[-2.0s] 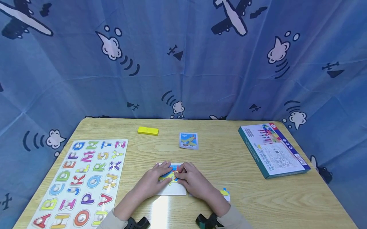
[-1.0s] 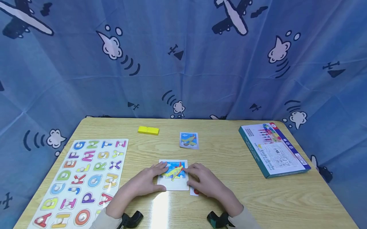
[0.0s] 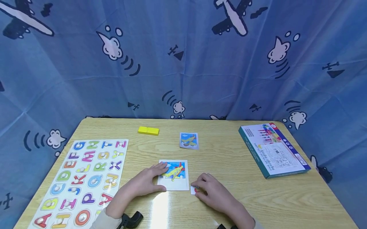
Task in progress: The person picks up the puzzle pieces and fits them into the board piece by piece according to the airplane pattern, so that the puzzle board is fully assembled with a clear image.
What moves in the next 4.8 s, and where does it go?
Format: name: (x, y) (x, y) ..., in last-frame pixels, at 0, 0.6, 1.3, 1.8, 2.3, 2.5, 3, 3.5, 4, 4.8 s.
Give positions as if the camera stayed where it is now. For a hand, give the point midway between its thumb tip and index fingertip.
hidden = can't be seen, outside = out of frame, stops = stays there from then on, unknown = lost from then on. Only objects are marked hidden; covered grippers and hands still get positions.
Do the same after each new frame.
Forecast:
jigsaw piece with red mark: (196, 190) (192, 187) (170, 183) (164, 183) stops
right hand: (199, 189) (196, 186) (176, 181) (169, 181) (168, 182) (169, 182) (171, 181) (195, 180) (211, 186) (217, 188)

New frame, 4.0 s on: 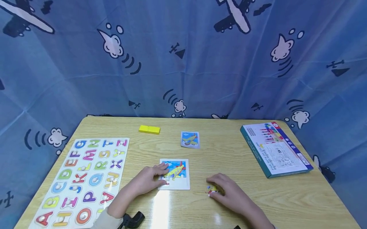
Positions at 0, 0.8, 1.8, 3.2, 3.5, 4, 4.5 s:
jigsaw piece with yellow patch and wheel: (212, 189) (212, 189) (192, 182) (173, 181) stops
right hand: (213, 186) (218, 187) (198, 180) (180, 179) (180, 179) (180, 180) (191, 178)

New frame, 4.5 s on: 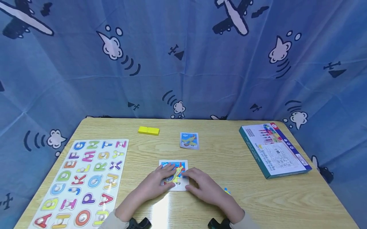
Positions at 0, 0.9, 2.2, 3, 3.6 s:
jigsaw corner piece with yellow wingtip: (227, 191) (226, 194) (218, 192) (185, 183) hidden
right hand: (190, 179) (228, 191) (220, 192) (191, 183) unknown

